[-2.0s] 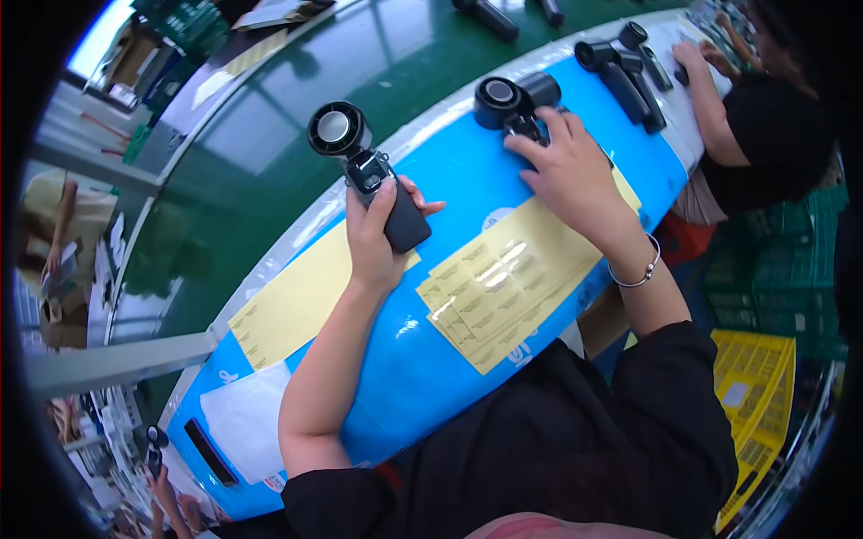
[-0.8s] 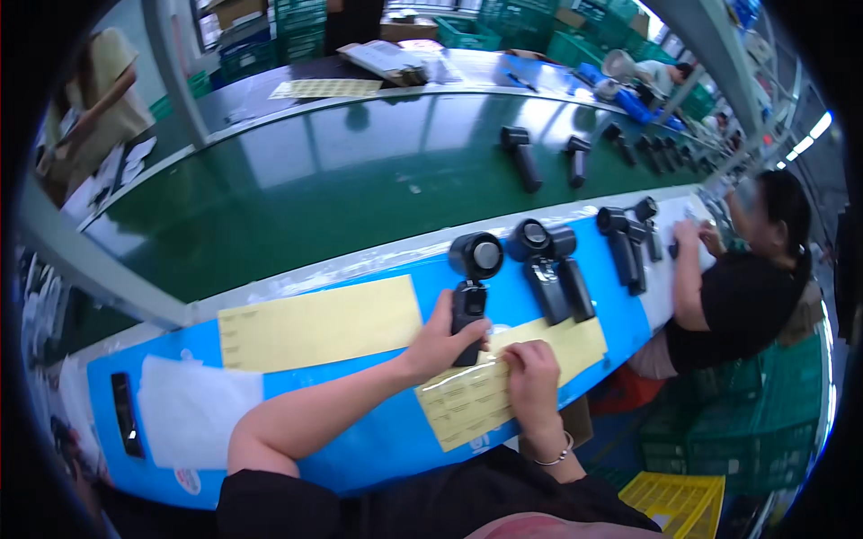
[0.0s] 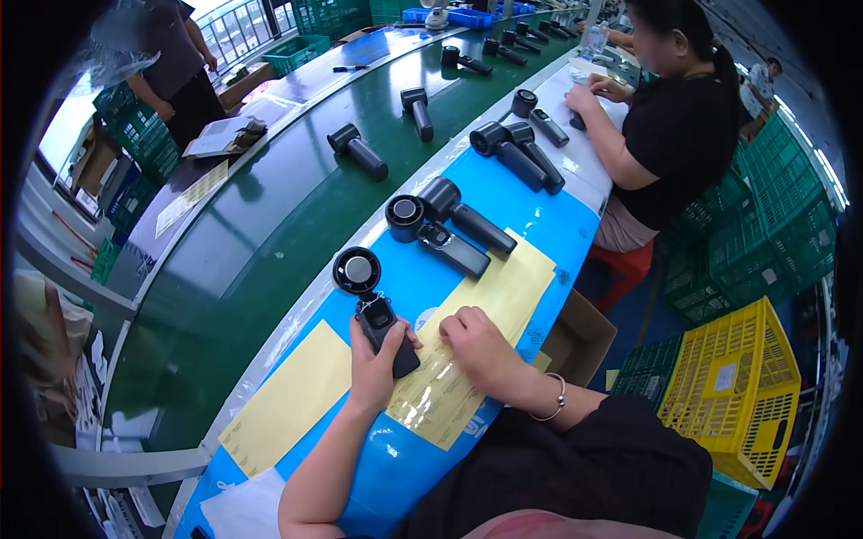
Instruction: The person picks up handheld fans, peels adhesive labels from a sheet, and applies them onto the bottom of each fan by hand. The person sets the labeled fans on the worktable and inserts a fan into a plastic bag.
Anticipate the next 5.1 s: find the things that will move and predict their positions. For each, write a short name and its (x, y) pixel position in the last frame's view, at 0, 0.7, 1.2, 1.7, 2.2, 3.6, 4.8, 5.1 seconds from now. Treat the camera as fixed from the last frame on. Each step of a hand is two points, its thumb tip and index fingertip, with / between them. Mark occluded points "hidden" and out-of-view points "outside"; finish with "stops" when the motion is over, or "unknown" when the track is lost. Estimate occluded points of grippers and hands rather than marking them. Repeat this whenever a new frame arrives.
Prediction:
black handheld fan: (352, 311) (246, 309) (249, 318) (256, 322) (251, 320) (281, 468) (314, 492) (325, 503)
translucent white plastic bag: (245, 509) (245, 509) (245, 509) (245, 509) (245, 509) outside (262, 532) outside
right hand: (459, 343)/(453, 333) (285, 309)/(281, 289) (276, 301)/(275, 287) (276, 305)/(273, 289) (276, 301)/(271, 286) (315, 456)/(325, 451) (357, 482)/(356, 473) (375, 494)/(362, 474)

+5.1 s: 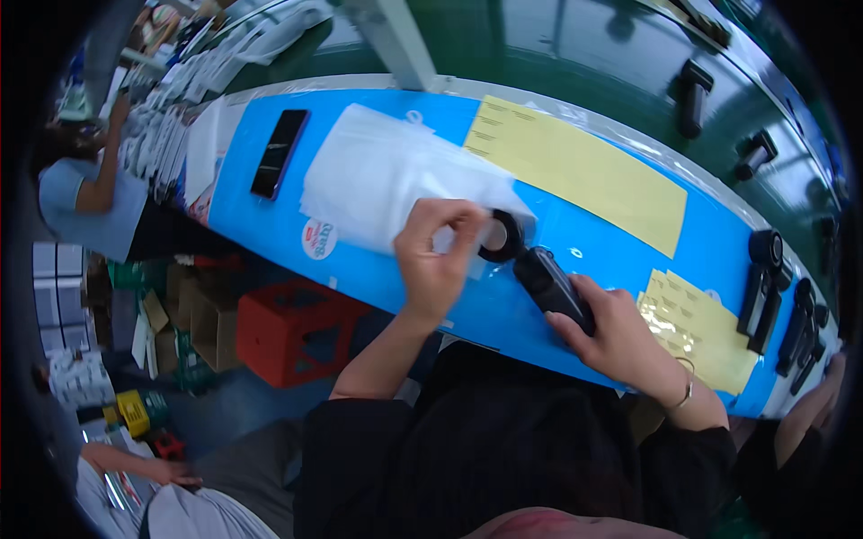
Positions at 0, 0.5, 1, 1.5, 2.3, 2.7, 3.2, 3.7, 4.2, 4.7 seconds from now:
black handheld fan: (537, 272) (506, 186) (581, 62) (607, 25) stops
black handheld fan: (693, 97) (693, 97) (693, 97) (645, 72) (736, 284) (733, 281) (733, 279) (755, 242) (733, 239) (730, 237)
translucent white plastic bag: (421, 189) (468, 131) (586, 46) (611, 26) stops
left hand: (480, 214)/(476, 214) (548, 251)/(551, 249) (593, 190)/(613, 167) (657, 103)/(625, 81) (693, 312)/(705, 276) (693, 307)/(707, 271) (696, 309)/(703, 278) (761, 244)/(754, 256) (752, 230)/(752, 252) (751, 225)/(751, 247)
right hand: (554, 320)/(561, 293) (559, 269)/(532, 218) (562, 63)/(558, 56) (714, 277)/(718, 258) (686, 349)/(690, 341) (682, 344)/(686, 343) (680, 347)/(689, 341) (779, 336)/(779, 327) (757, 300)/(769, 296) (763, 295)/(770, 290)

